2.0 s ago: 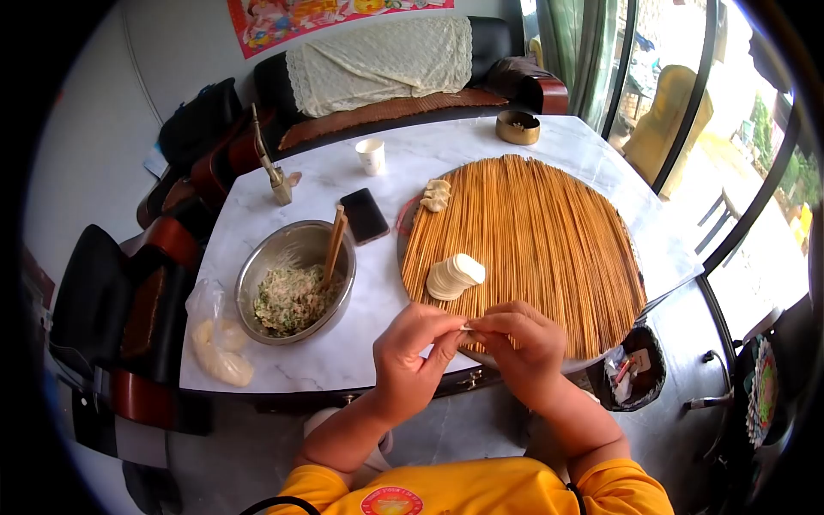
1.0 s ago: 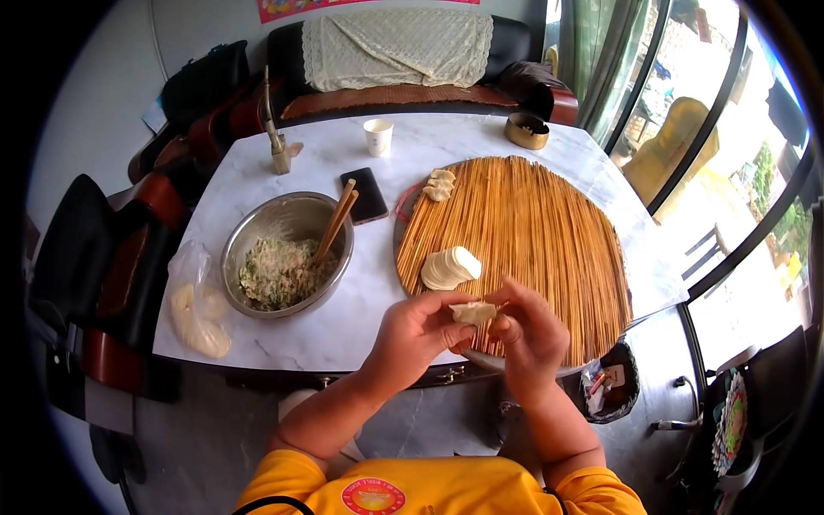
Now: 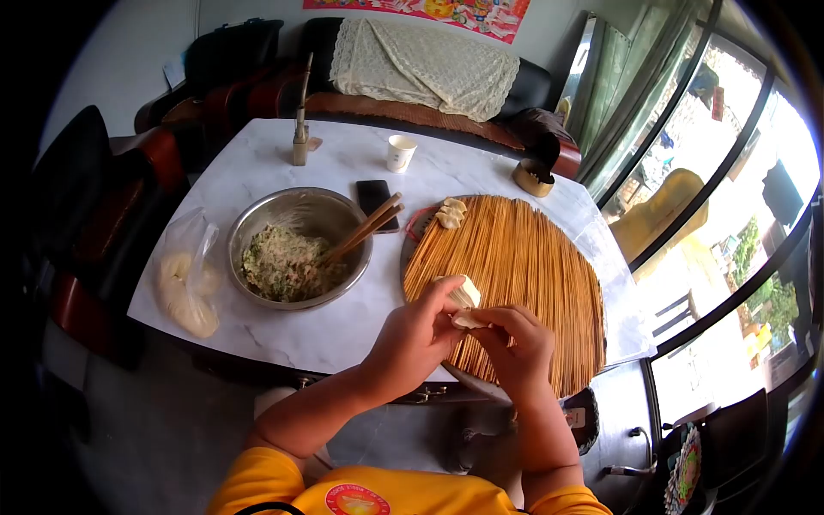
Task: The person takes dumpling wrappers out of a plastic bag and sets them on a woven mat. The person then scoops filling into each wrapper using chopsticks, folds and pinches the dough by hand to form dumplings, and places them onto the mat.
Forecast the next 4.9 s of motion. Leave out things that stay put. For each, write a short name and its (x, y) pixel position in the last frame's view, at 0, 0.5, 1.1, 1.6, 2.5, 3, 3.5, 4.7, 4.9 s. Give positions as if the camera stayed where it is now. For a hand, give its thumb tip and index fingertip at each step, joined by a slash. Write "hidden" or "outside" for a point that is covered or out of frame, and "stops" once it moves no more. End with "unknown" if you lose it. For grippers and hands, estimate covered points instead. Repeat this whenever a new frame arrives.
folded dumpling: (469, 319) (444, 216) (441, 224) stops
round dumpling wrapper: (469, 290) (469, 290) (469, 290) (465, 292) (500, 280) (334, 243) (183, 220) (230, 220) (238, 219)
pair of wooden chopsticks: (363, 228) (363, 228) (363, 228) (363, 228) (363, 228) (363, 228) (345, 236) (340, 238) (361, 232)
left hand: (464, 329)/(465, 285) (284, 234)/(292, 208) (270, 231)/(281, 205) (297, 243)/(310, 220) (405, 288)/(414, 264) (291, 236)/(302, 230) (153, 220)/(165, 210) (211, 214)/(218, 208) (215, 215)/(223, 208)
right hand: (476, 331)/(479, 313) (448, 224)/(454, 221) (444, 228)/(449, 224) (466, 292)/(471, 282) (519, 273)/(511, 276) (431, 261)/(429, 255) (328, 241)/(333, 240) (338, 225)/(347, 233) (375, 207)/(375, 216)

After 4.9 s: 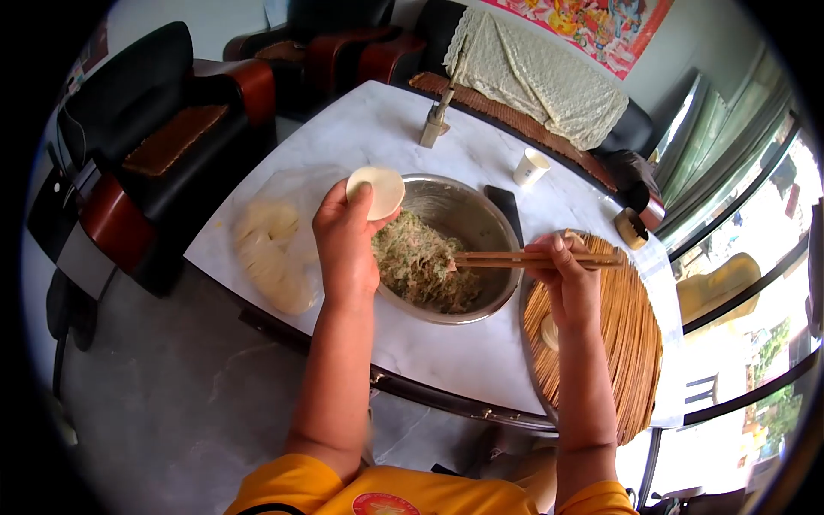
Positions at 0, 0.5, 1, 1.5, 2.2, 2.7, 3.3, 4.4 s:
round dumpling wrapper: (376, 192) (434, 213) (436, 219) (437, 220) (445, 217) (461, 226) (471, 229) (462, 227)
pair of wooden chopsticks: (537, 260) (565, 262) (483, 317) (489, 326) (566, 280) (574, 282) (567, 274) (526, 262)
left hand: (366, 183)/(375, 177) (425, 207)/(444, 196) (445, 211)/(458, 205) (444, 211)/(456, 204) (445, 212)/(460, 194) (458, 221)/(472, 204) (465, 224)/(475, 209) (448, 210)/(460, 200)
right hand: (556, 239)/(549, 247) (600, 257)/(581, 257) (458, 332)/(486, 326) (461, 342)/(487, 343) (615, 293)/(593, 285) (617, 288)/(601, 286) (615, 279)/(594, 278) (502, 248)/(506, 255)

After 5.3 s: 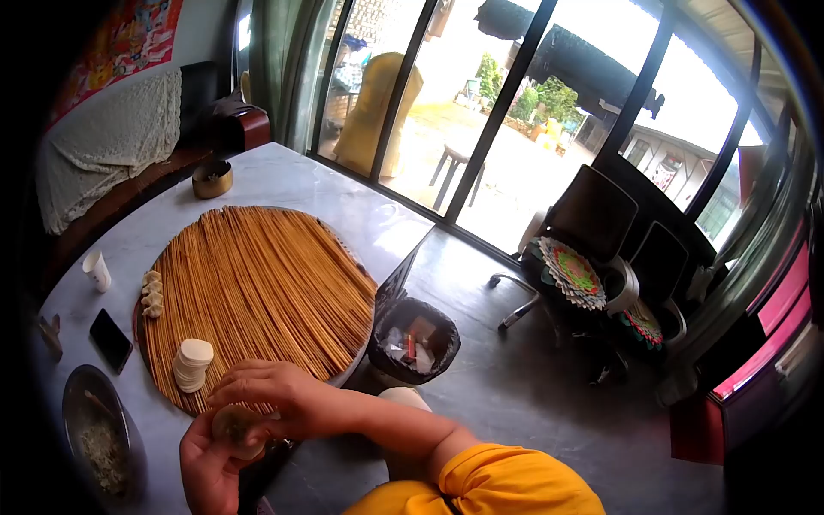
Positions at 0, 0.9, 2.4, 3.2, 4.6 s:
round dumpling wrapper: (237, 426) (213, 419) (204, 421) (216, 424) (205, 422)
left hand: (226, 435)/(226, 408) (204, 416)/(214, 393) (176, 416)/(200, 397) (217, 431)/(222, 407) (214, 426)/(197, 405)
right hand: (252, 445)/(218, 397) (250, 437)/(212, 406) (233, 435)/(205, 415) (226, 428)/(210, 423) (212, 407)/(214, 404)

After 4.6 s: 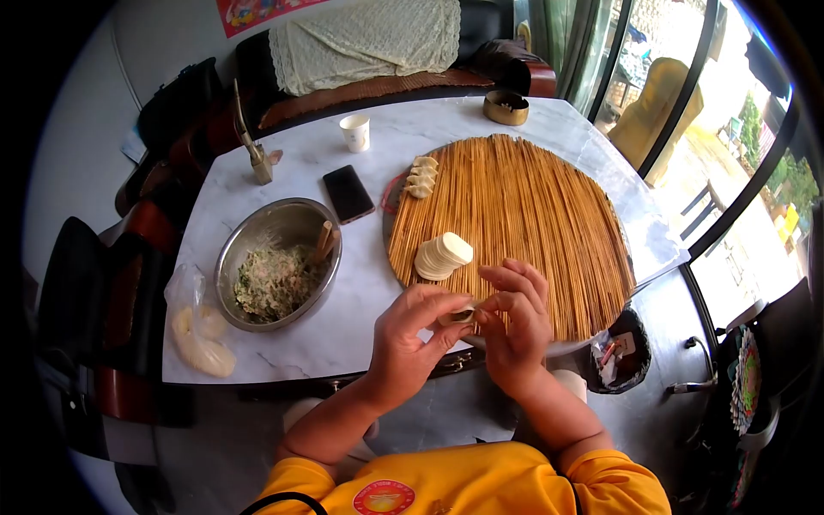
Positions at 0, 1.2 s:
left hand: (464, 325)/(467, 299) (453, 339)/(447, 320)
right hand: (480, 308)/(488, 307) (482, 332)/(492, 321)

